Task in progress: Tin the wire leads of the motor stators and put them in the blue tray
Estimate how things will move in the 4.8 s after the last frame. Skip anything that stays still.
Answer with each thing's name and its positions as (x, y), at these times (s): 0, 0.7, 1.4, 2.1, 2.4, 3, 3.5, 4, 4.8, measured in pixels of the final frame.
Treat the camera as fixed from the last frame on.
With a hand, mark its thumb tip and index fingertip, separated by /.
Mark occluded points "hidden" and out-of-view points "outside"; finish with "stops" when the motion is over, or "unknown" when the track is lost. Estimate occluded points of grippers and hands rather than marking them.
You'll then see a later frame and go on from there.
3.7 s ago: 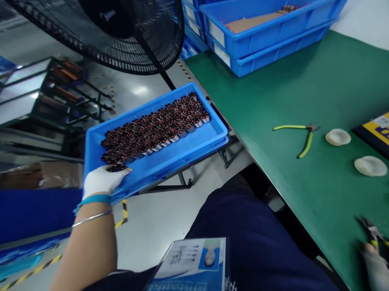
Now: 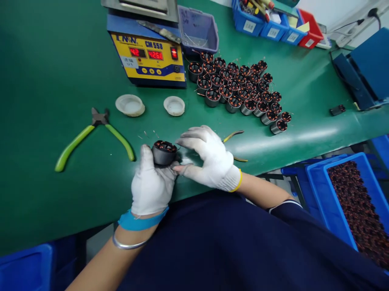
copper-wound motor stator: (164, 153) (166, 190) (182, 161) (194, 141) (195, 156) (198, 114) (186, 100) (186, 88) outside
left hand: (145, 141)/(161, 145) (172, 165)/(165, 163) (191, 177)/(190, 153) (187, 159)/(166, 108) unknown
right hand: (173, 169)/(179, 146) (164, 164)/(158, 167) (199, 154)/(197, 153) (191, 155)/(188, 126) (199, 163)/(185, 141) (199, 125)/(193, 102) (188, 111)/(182, 98) (187, 98)/(179, 77) outside

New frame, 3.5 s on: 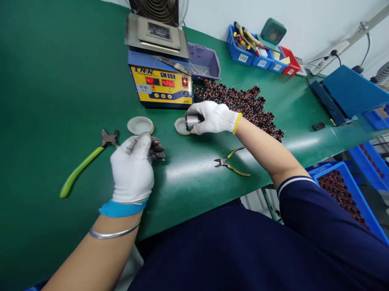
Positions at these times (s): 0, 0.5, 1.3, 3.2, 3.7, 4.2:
copper-wound motor stator: (193, 121) (195, 112) outside hidden (173, 2) (220, 83)
left hand: (151, 133)/(148, 140) (148, 133)/(146, 140) (159, 140)/(155, 136) (183, 150)/(179, 148) (176, 147)/(173, 144) (180, 151)/(176, 147)
right hand: (196, 131)/(189, 120) (196, 120)/(189, 103) (171, 4)/outside unknown

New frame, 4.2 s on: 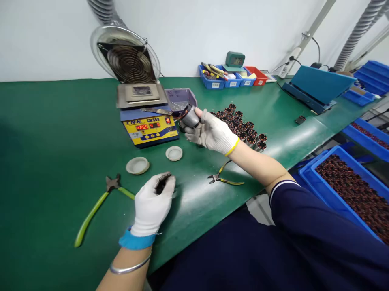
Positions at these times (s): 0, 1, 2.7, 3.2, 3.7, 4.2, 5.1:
copper-wound motor stator: (190, 116) outside hidden hidden hidden hidden hidden
copper-wound motor stator: hidden hidden (179, 181) (184, 187) (176, 184) (177, 177) (193, 176)
left hand: (172, 178)/(169, 175) outside (169, 166)/(191, 174) (179, 176)/(179, 174) unknown

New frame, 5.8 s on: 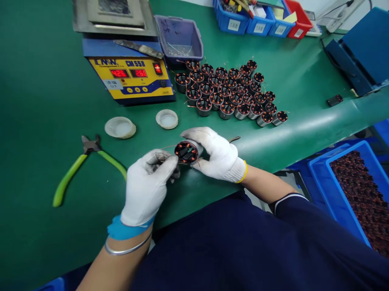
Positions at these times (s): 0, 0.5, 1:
copper-wound motor stator: (188, 153) (180, 112) (173, 108)
left hand: (172, 158)/(169, 164) (146, 142)/(150, 148) (172, 149)/(175, 157)
right hand: (191, 158)/(181, 136) (189, 124)/(177, 103) (178, 120)/(174, 107)

